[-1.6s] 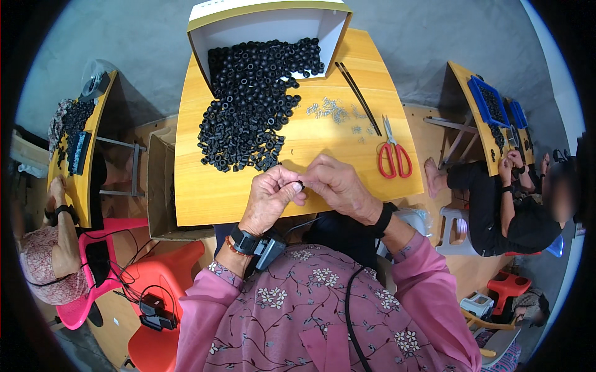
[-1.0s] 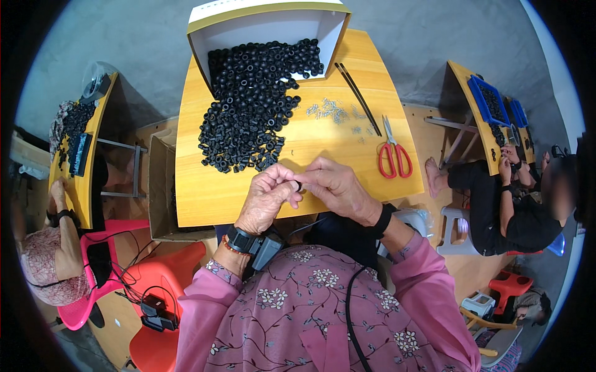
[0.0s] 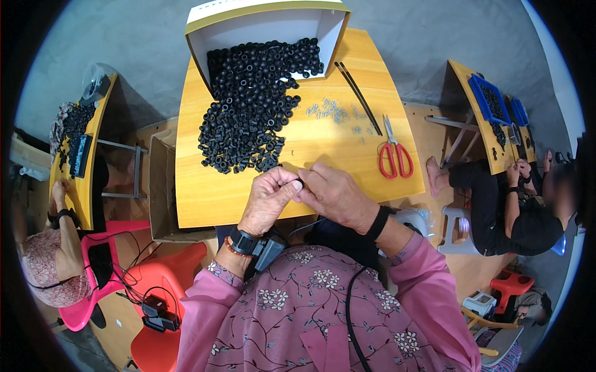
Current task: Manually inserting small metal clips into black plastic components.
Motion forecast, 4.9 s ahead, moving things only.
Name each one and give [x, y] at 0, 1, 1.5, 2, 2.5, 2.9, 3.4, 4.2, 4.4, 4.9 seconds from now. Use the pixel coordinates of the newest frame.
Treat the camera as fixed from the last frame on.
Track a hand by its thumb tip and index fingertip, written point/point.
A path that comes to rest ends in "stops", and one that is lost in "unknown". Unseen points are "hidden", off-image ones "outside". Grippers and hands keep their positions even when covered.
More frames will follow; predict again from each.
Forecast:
black plastic cord-lock assembly: [300, 183] [304, 181] [299, 180] [298, 177] [296, 175] [295, 171] [299, 183] [159, 192] [144, 199] hidden
small black plastic insert: hidden hidden hidden hidden hidden hidden hidden [287, 127] [296, 138] [308, 154]
left hand: [299, 183]/[298, 183] [299, 182]/[302, 185] [298, 179]/[301, 183] [293, 175]/[298, 180] [290, 173]/[295, 180] [291, 173]/[296, 182] [298, 189]/[296, 183] [162, 192]/[155, 191] [147, 200]/[141, 199] [146, 188]/[134, 183]
right hand: [300, 197]/[303, 176] [303, 193]/[315, 184] [300, 193]/[308, 184] [299, 191]/[303, 178] [298, 189]/[307, 180] [296, 190]/[304, 183] [319, 171]/[321, 161] [289, 129]/[290, 124] [299, 142]/[295, 138] [308, 159]/[304, 154]

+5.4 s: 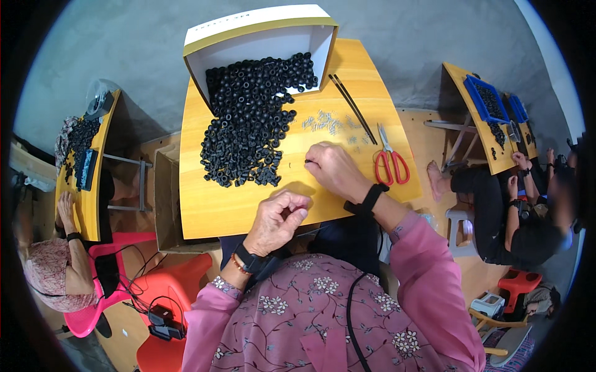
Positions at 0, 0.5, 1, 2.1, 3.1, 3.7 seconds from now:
small black plastic insert: [307, 162] [284, 140] stops
round black plastic housing: hidden hidden [294, 136] [302, 195] stops
left hand: [304, 212]/[307, 203] [303, 207]/[302, 200] [302, 206]/[302, 198] [305, 197]/[299, 194] stops
right hand: [311, 163]/[314, 161] [289, 137]/[285, 132] [298, 139]/[299, 135] [322, 160]/[319, 157] [322, 139]/[322, 137] [339, 140]/[334, 134]

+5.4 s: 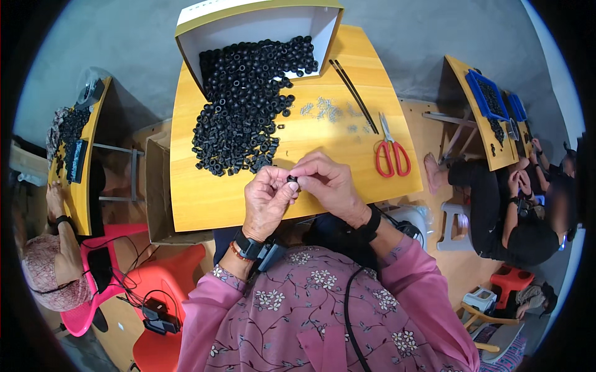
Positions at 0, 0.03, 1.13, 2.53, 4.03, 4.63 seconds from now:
right hand: [298, 181]/[294, 174] [299, 180]/[295, 174] [287, 128]/[286, 125] [303, 180]/[299, 176] [292, 192]/[300, 180] [297, 191]/[306, 180]

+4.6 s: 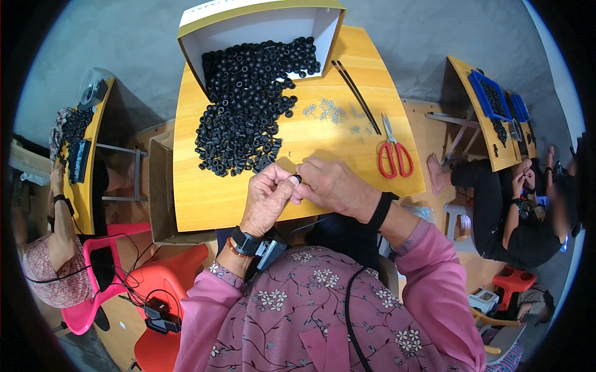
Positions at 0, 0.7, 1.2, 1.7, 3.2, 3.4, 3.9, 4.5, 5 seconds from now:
left hand: [294, 179]/[293, 184] [301, 187]/[297, 192] [300, 181]/[300, 186] [299, 180]/[299, 184] [300, 183]/[300, 188] [305, 187]/[302, 192] [304, 188]/[303, 193] [303, 184]/[302, 187] [303, 185]/[300, 189]
right hand: [299, 191]/[309, 180] [303, 199]/[311, 187] [303, 195]/[312, 184] [302, 196]/[311, 183] [305, 194]/[314, 186] [311, 198]/[318, 188] [312, 199]/[313, 188] [313, 186]/[312, 180] [310, 187]/[307, 179]

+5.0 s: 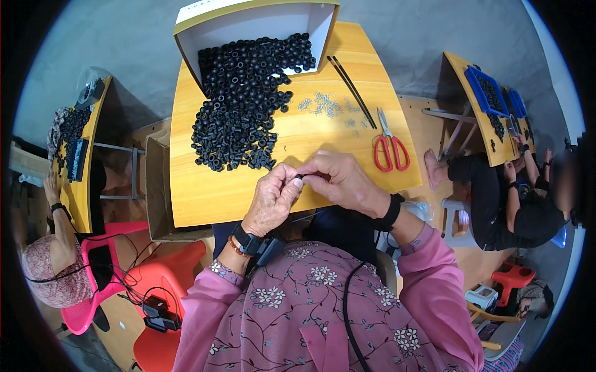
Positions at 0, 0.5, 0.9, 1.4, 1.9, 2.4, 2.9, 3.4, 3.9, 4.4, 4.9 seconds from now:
left hand: [299, 179]/[296, 183] [297, 179]/[297, 182] [296, 179]/[298, 182] [297, 178]/[299, 182] [296, 180]/[298, 182] [293, 180]/[294, 176] [290, 176]/[293, 173] [287, 170]/[288, 168] [290, 170]/[292, 172] [292, 171]/[294, 174] [287, 167]/[290, 170]
right hand: [306, 180]/[302, 173] [308, 178]/[301, 173] [307, 176]/[300, 172] [306, 177]/[298, 171] [305, 175]/[299, 170] [310, 176]/[293, 164] [308, 179]/[292, 159] [293, 189]/[293, 163] [296, 182]/[302, 171] [295, 183]/[299, 170] [291, 184]/[301, 171]

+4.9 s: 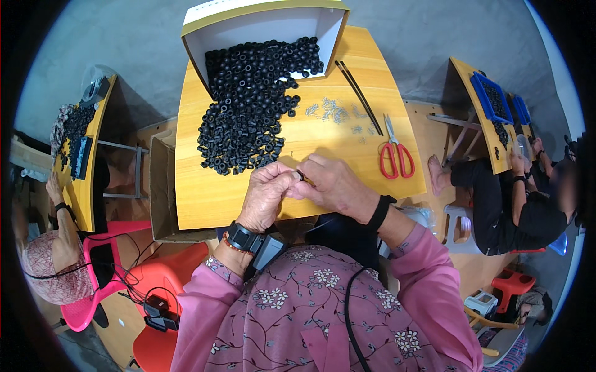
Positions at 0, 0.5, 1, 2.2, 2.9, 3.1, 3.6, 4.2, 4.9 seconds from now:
round black plastic housing: [300, 175] [299, 175] [298, 175] [295, 174] [290, 177] [287, 192] [150, 191] hidden hidden
small black plastic insert: hidden hidden hidden hidden hidden hidden hidden [277, 135] [297, 152]
left hand: [293, 172]/[296, 176] [296, 176]/[298, 181] [294, 175]/[297, 176] [292, 173]/[293, 178] [286, 178]/[287, 177] [283, 193]/[283, 188] [152, 194]/[149, 190] [150, 186]/[144, 182] [294, 186]/[295, 175]
right hand: [296, 190]/[307, 177] [297, 192]/[307, 181] [297, 192]/[308, 178] [297, 191]/[307, 179] [306, 178]/[307, 168] [308, 159]/[304, 147] [276, 153]/[274, 147] [281, 141]/[281, 137] [304, 144]/[303, 143]

